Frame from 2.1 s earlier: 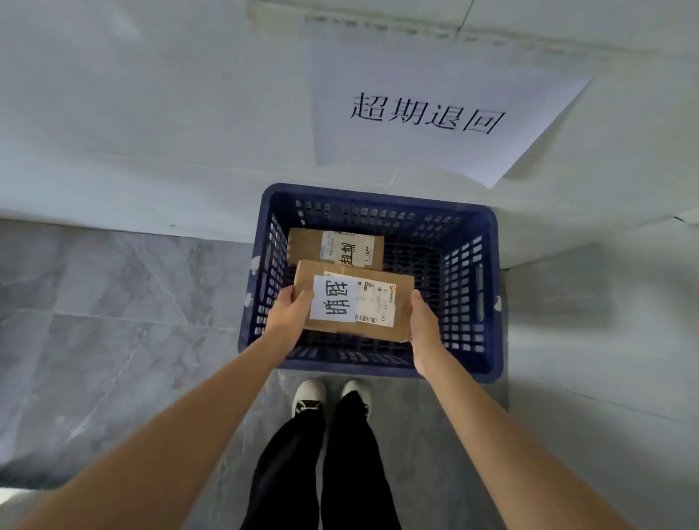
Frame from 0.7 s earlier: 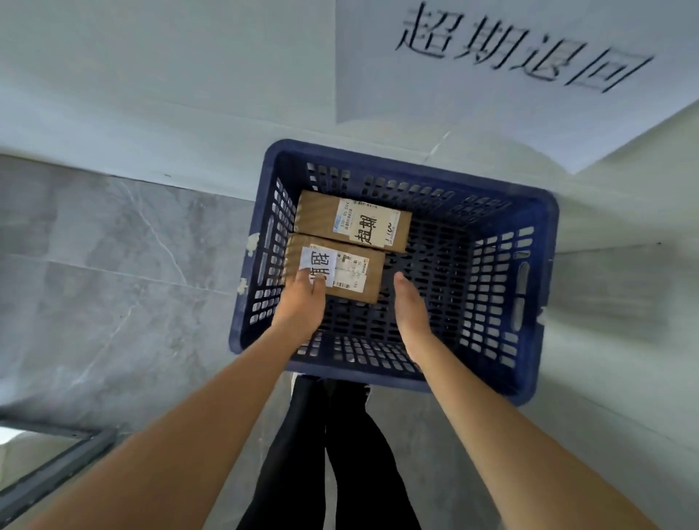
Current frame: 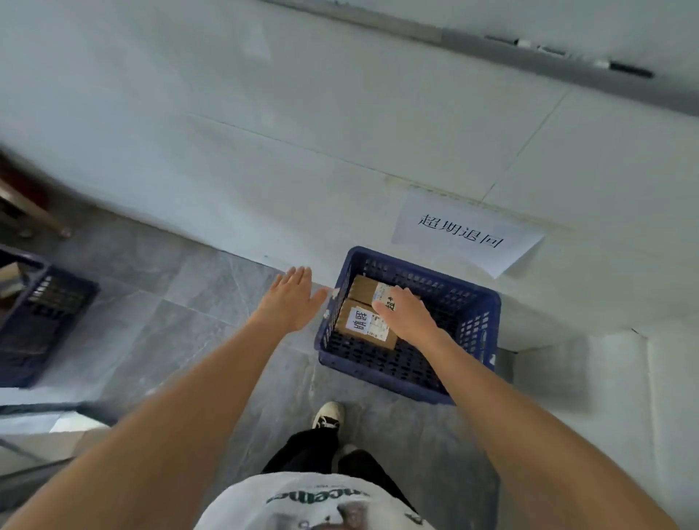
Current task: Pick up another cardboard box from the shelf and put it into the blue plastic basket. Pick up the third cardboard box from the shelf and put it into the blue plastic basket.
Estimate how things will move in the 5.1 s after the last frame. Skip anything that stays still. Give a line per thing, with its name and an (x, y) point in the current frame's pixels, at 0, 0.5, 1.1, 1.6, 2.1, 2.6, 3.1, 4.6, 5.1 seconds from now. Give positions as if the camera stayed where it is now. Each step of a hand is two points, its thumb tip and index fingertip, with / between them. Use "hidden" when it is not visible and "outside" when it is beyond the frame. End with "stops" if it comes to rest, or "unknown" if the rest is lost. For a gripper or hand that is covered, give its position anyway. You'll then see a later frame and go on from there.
left hand: (323, 287)/(305, 265) (189, 390)/(165, 367) outside unknown
right hand: (374, 302)/(390, 291) (264, 340)/(281, 307) outside unknown

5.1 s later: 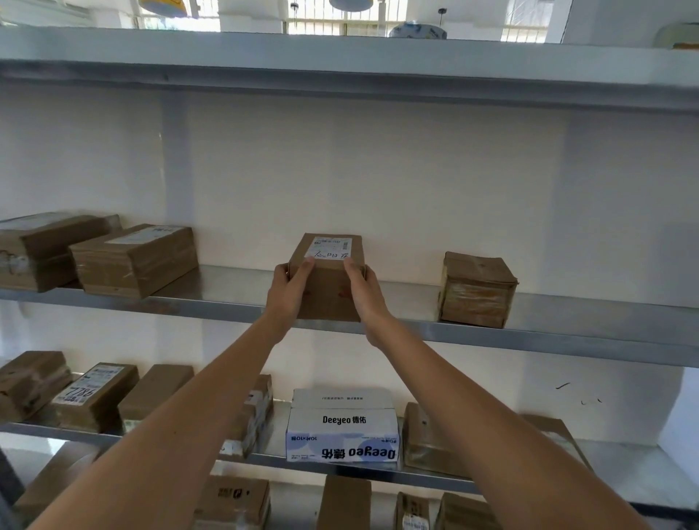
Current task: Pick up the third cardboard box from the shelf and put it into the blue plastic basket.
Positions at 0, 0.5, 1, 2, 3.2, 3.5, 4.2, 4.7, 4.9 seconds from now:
small taped brown box with pink handwritten note: (477, 290) (477, 290) (475, 289) (463, 280) (453, 280) (451, 281) (447, 271) (464, 280) (475, 294)
left hand: (309, 254)/(301, 263) (340, 236)/(323, 209) (446, 274)/(451, 279) (437, 275)/(448, 285) (431, 265)/(439, 255) (432, 257)/(440, 278) (434, 269)/(411, 265) (425, 259)/(407, 266) (437, 262)/(449, 271)
right hand: (348, 255)/(349, 264) (419, 218)/(441, 207) (487, 273)/(517, 276) (463, 264)/(491, 258) (492, 278)/(481, 280) (463, 279)/(472, 275) (462, 284)/(487, 269) (496, 269)/(515, 275) (520, 274)/(535, 290)

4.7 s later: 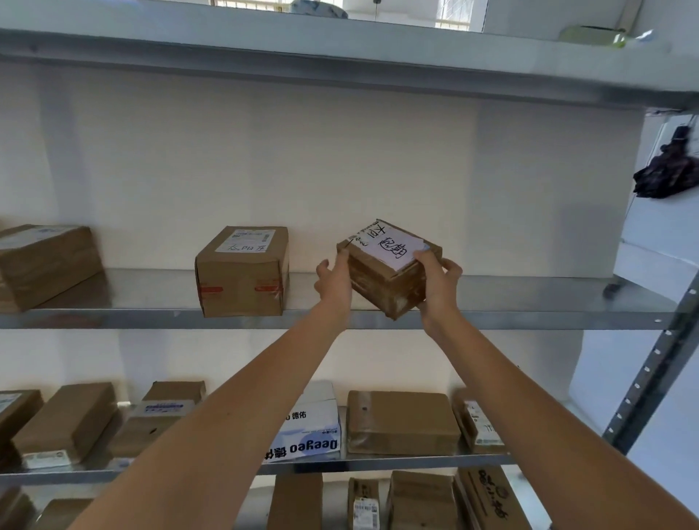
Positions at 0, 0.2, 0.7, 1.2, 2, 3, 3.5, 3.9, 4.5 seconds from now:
small taped brown box with pink handwritten note: (389, 267) (399, 279) (463, 316) (691, 477) outside outside outside outside outside
left hand: (346, 247)/(332, 256) (357, 250)/(371, 259) (428, 288)/(450, 294) (655, 424)/(687, 446) outside outside outside outside outside
right hand: (412, 254)/(431, 259) (434, 257)/(449, 271) (504, 309)/(486, 309) outside outside outside outside outside outside

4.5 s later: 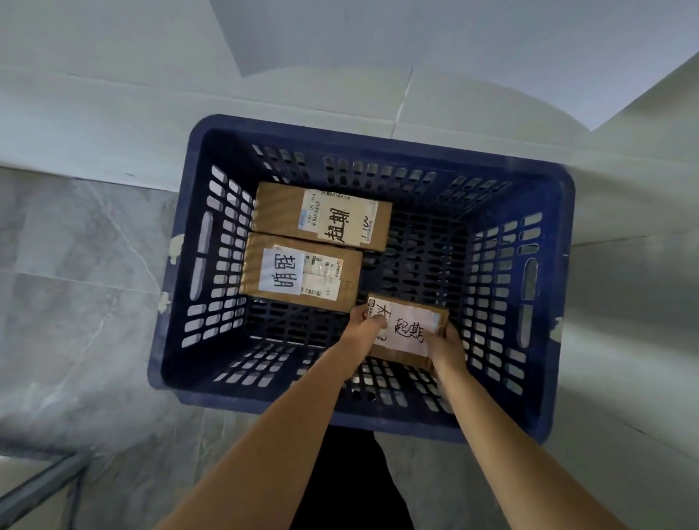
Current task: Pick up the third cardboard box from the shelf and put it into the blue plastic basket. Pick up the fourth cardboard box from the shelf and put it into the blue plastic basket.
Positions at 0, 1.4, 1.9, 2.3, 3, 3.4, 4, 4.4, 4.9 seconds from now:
small taped brown box with pink handwritten note: (404, 330) (431, 238) (426, 237) (426, 237) (426, 237) hidden hidden hidden hidden
left hand: (381, 322)/(369, 309) (420, 240)/(397, 209) (340, 299)/(318, 257) (249, 437)/(241, 237) unknown
right hand: (421, 336)/(426, 319) (457, 243)/(460, 228) (498, 254)/(495, 265) (546, 293)/(560, 231) unknown

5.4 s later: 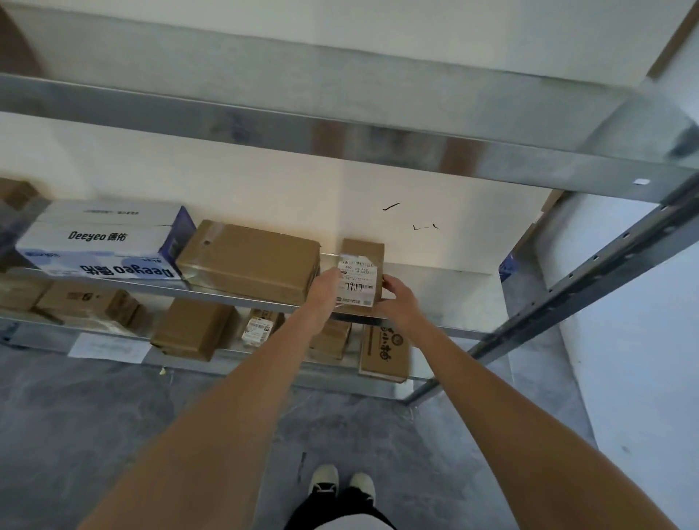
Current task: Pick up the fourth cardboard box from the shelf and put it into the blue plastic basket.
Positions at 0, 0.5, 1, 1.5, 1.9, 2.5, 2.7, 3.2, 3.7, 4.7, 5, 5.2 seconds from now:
small narrow brown box with white shipping label: (359, 278) (363, 276) (369, 266) (374, 277) stops
long brown cardboard box with barcode label: (250, 261) (250, 261) (250, 261) (250, 261) (250, 261) (254, 262) (254, 261) (257, 253) (257, 244) (265, 257) stops
left hand: (340, 273)/(357, 277) (339, 263)/(355, 262) (337, 260)/(352, 257) (354, 268)/(366, 273) (218, 221)/(230, 228) (191, 240)/(196, 247) (190, 241)/(201, 246) (184, 235)/(202, 237) (187, 230)/(203, 231) (213, 238)/(217, 239) (218, 231)/(220, 237) (181, 216)/(188, 210)
right hand: (368, 311)/(378, 280) (388, 268)/(378, 277) (395, 255)/(384, 263) (395, 274)/(393, 276) (327, 248)/(336, 239) (299, 263)/(308, 273) (302, 256)/(304, 268) (316, 230)/(319, 252) (324, 229)/(317, 248) (320, 253)/(313, 272) (320, 244)/(318, 265) (294, 221)/(314, 221)

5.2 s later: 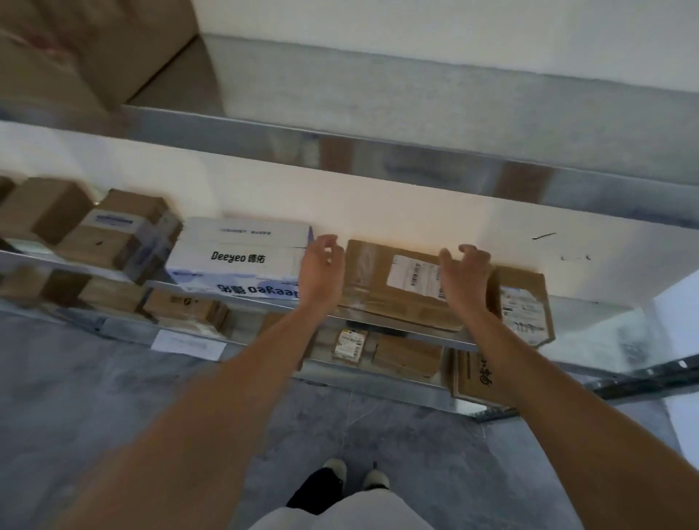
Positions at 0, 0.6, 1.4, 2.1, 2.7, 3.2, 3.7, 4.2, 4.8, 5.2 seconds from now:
white and blue Deeyeo box: (238, 259) (249, 259) (254, 256) (255, 258) (258, 263) (250, 282) (296, 327) (403, 436) outside outside
left hand: (334, 244)/(334, 236) (189, 250)/(176, 236) (176, 240)/(184, 248) (158, 226)/(185, 232) (173, 227)/(198, 239) (169, 235)/(194, 252) (221, 266)/(241, 283) (340, 350)/(351, 367) (634, 498)/(602, 512) outside
right hand: (443, 250)/(457, 248) (292, 244)/(303, 256) (308, 246)/(299, 261) (323, 248)/(300, 262) (312, 239)/(315, 262) (303, 273)/(292, 285) (365, 344)/(349, 355) (511, 512)/(479, 504) outside outside

